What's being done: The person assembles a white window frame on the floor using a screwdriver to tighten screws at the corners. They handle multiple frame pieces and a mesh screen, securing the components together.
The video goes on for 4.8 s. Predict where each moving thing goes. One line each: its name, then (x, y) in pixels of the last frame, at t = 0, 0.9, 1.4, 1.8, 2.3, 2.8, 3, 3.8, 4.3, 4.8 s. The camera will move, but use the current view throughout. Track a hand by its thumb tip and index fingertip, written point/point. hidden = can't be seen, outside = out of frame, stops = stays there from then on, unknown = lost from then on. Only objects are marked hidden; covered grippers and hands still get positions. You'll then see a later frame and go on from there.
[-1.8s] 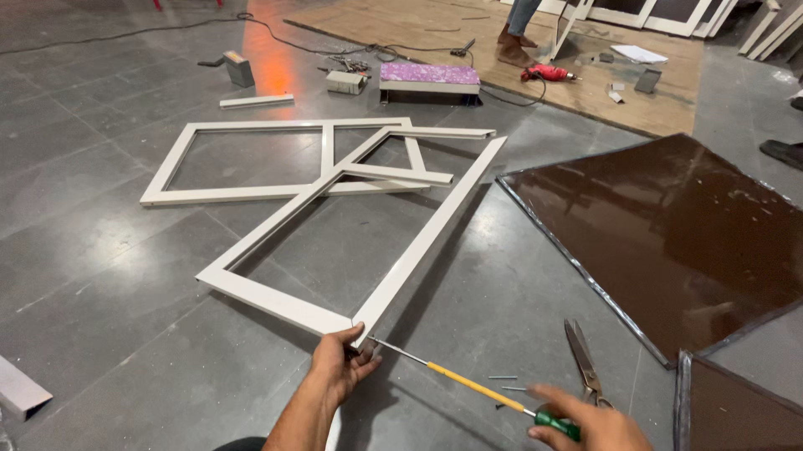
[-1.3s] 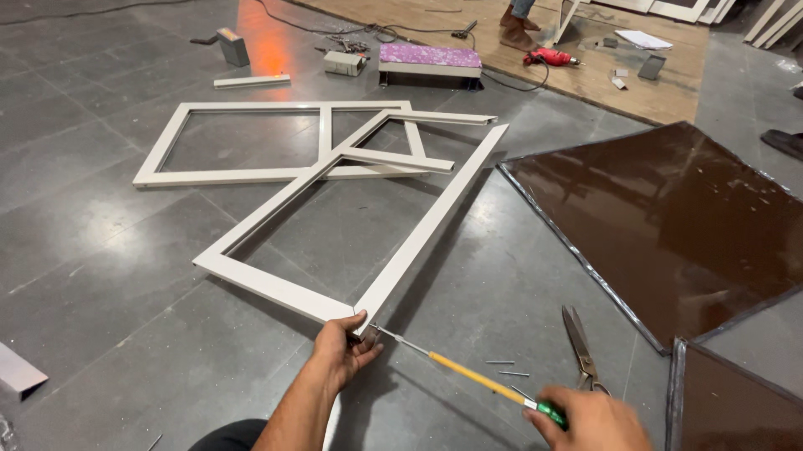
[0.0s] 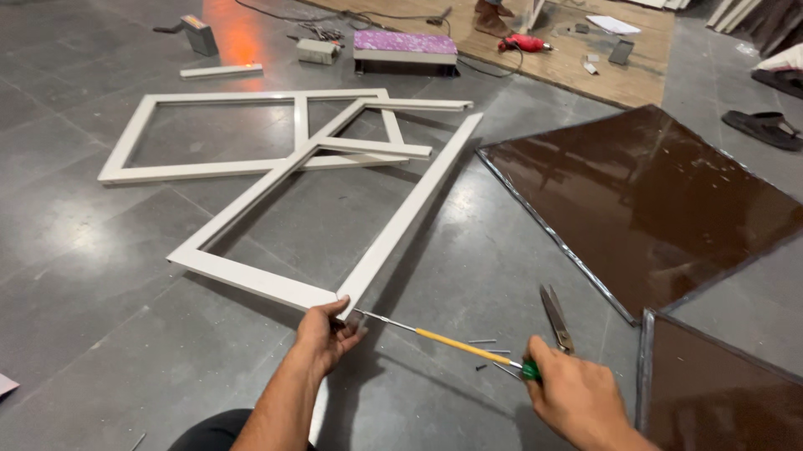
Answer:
long yellow screwdriver with green handle: (476, 351) (472, 366) (475, 366) (468, 352) (472, 369) (469, 376) (479, 356) (475, 361) (476, 357) (481, 345)
right hand: (519, 386)/(532, 372) (512, 387)/(520, 402) (508, 396)/(530, 399) (511, 385)/(509, 381) (520, 399)/(514, 391) (523, 403)/(515, 398) (531, 372)/(517, 383) (519, 386)/(516, 380) (522, 394)/(524, 368) (522, 378)/(522, 345)

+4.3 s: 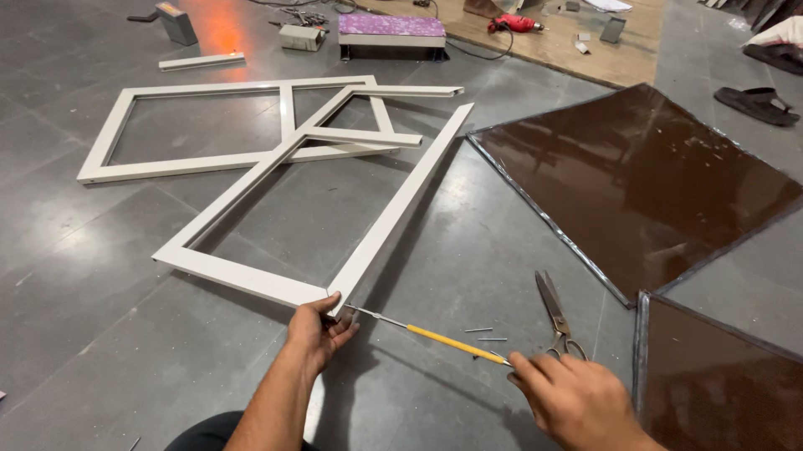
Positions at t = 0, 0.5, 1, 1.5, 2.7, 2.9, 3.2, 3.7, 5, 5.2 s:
white window frame with a loose corner: (401, 207) (397, 201) (397, 205) (416, 228) (421, 214) (422, 214) (418, 198) (318, 186) (272, 185) (271, 184)
long yellow screwdriver with green handle: (469, 350) (474, 338) (481, 347) (453, 401) (452, 381) (452, 381) (452, 381) (452, 381) (511, 306) (514, 301)
long silver screw: (350, 307) (349, 306) (354, 310) (395, 334) (415, 344) (414, 342) (421, 323) (378, 273) (360, 317) (360, 314)
left hand: (335, 295)/(336, 305) (336, 293)/(338, 303) (340, 296)/(341, 305) (381, 326)/(394, 351) (417, 311)/(392, 307) (416, 311)/(393, 307) (420, 291)/(396, 293) (359, 252)/(366, 276) (338, 286)/(320, 303) (339, 286)/(321, 304)
right hand: (517, 384)/(518, 358) (516, 369)/(516, 336) (528, 365)/(532, 345) (429, 354)/(428, 359) (416, 339)/(417, 353) (417, 338)/(416, 356) (421, 321)/(421, 335) unknown

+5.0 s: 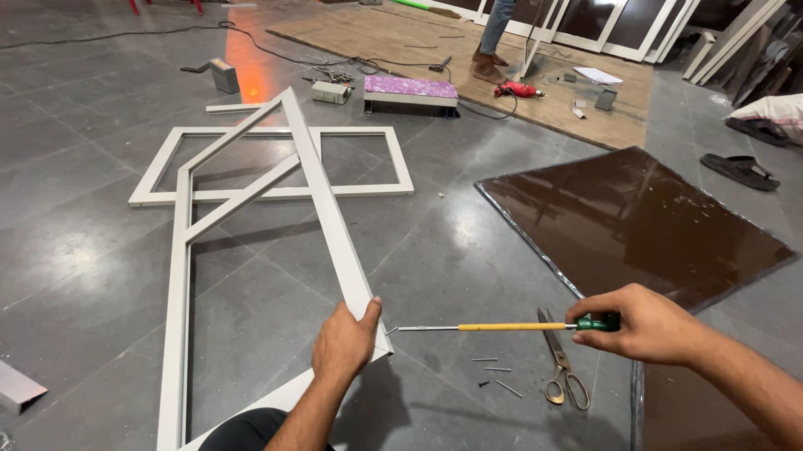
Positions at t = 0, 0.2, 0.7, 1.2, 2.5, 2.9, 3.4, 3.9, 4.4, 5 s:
long yellow screwdriver with green handle: (524, 326) (527, 321) (529, 324) (517, 373) (513, 289) (512, 288) (508, 299) (507, 289) (499, 274) (494, 267)
right hand: (570, 343)/(566, 321) (575, 339)/(572, 318) (588, 341)/(571, 315) (593, 366)/(565, 346) (597, 243)/(588, 252) (594, 241)/(585, 251) (557, 254)/(559, 278) (556, 242)/(570, 260) (561, 215)/(575, 213) (572, 203)/(573, 198)

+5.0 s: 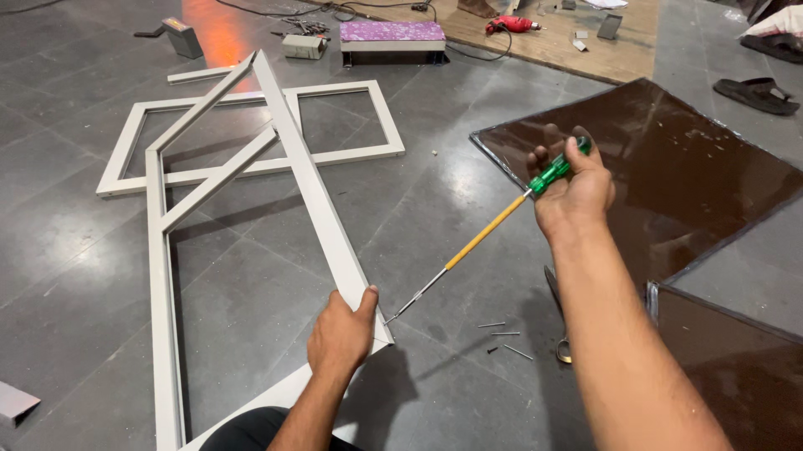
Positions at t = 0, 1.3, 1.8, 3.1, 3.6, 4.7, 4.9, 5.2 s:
long yellow screwdriver with green handle: (492, 225) (511, 243) (507, 245) (495, 239) (491, 241) (497, 283) (436, 321) (353, 450)
right hand: (576, 145)/(576, 139) (604, 183)/(579, 187) (603, 188)/(572, 191) (591, 178)/(558, 179) (586, 179)/(555, 187) (564, 218)/(532, 219) (447, 298)/(448, 310) (418, 302)/(411, 316)

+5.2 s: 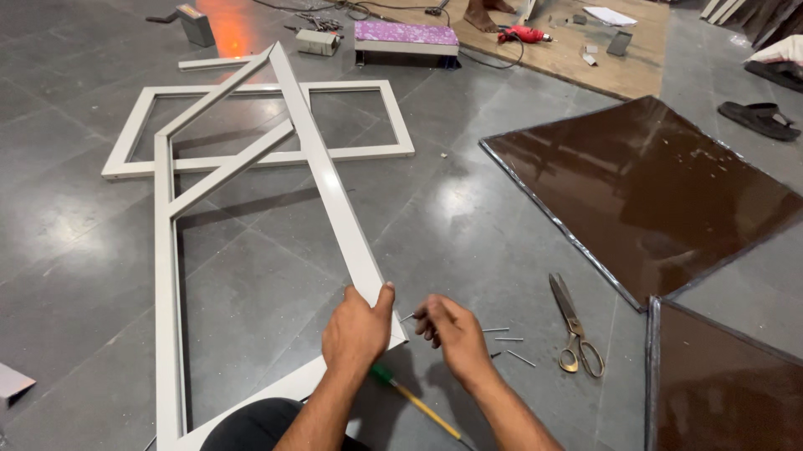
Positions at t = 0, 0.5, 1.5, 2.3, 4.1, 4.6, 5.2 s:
white window frame with a loose corner: (331, 188) (336, 196) (340, 195) (243, 111) (186, 76) (217, 101) (201, 101)
long yellow screwdriver with green handle: (427, 411) (427, 411) (427, 411) (318, 429) (490, 371) outside (651, 449)
long silver screw: (406, 318) (407, 324) (408, 323) (361, 216) (334, 182) stops
left hand: (388, 287)/(359, 304) (391, 290)/(362, 306) (395, 291)/(366, 306) (329, 190)/(336, 217) (301, 159)/(332, 184) (308, 165)/(331, 179) (306, 163)/(330, 177)
right hand: (429, 303)/(421, 317) (408, 313)/(414, 319) (404, 315)/(421, 334) (335, 431)/(328, 405) (517, 416)/(508, 380) (631, 433)/(606, 367) (642, 434)/(613, 385)

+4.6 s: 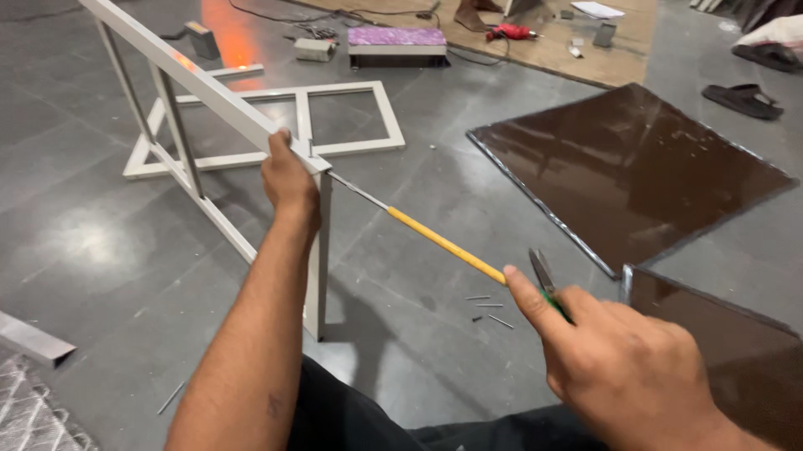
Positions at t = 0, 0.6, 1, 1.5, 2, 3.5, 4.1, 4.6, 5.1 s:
white window frame with a loose corner: (201, 83) (187, 82) (188, 81) (174, 68) (159, 60) (164, 68) (170, 67) stops
long yellow screwdriver with green handle: (462, 256) (460, 261) (466, 263) (457, 277) (468, 272) (381, 365) stops
short dark screw: hidden hidden hidden hidden hidden hidden (326, 180) (351, 190) (371, 199)
right hand: (530, 325)/(513, 276) (540, 326)/(525, 296) (525, 333)/(520, 293) (517, 338)/(516, 300) (530, 346)/(528, 307) (322, 175)/(324, 189) (319, 180)/(331, 186) (326, 174)/(331, 202) (373, 213)/(383, 209)

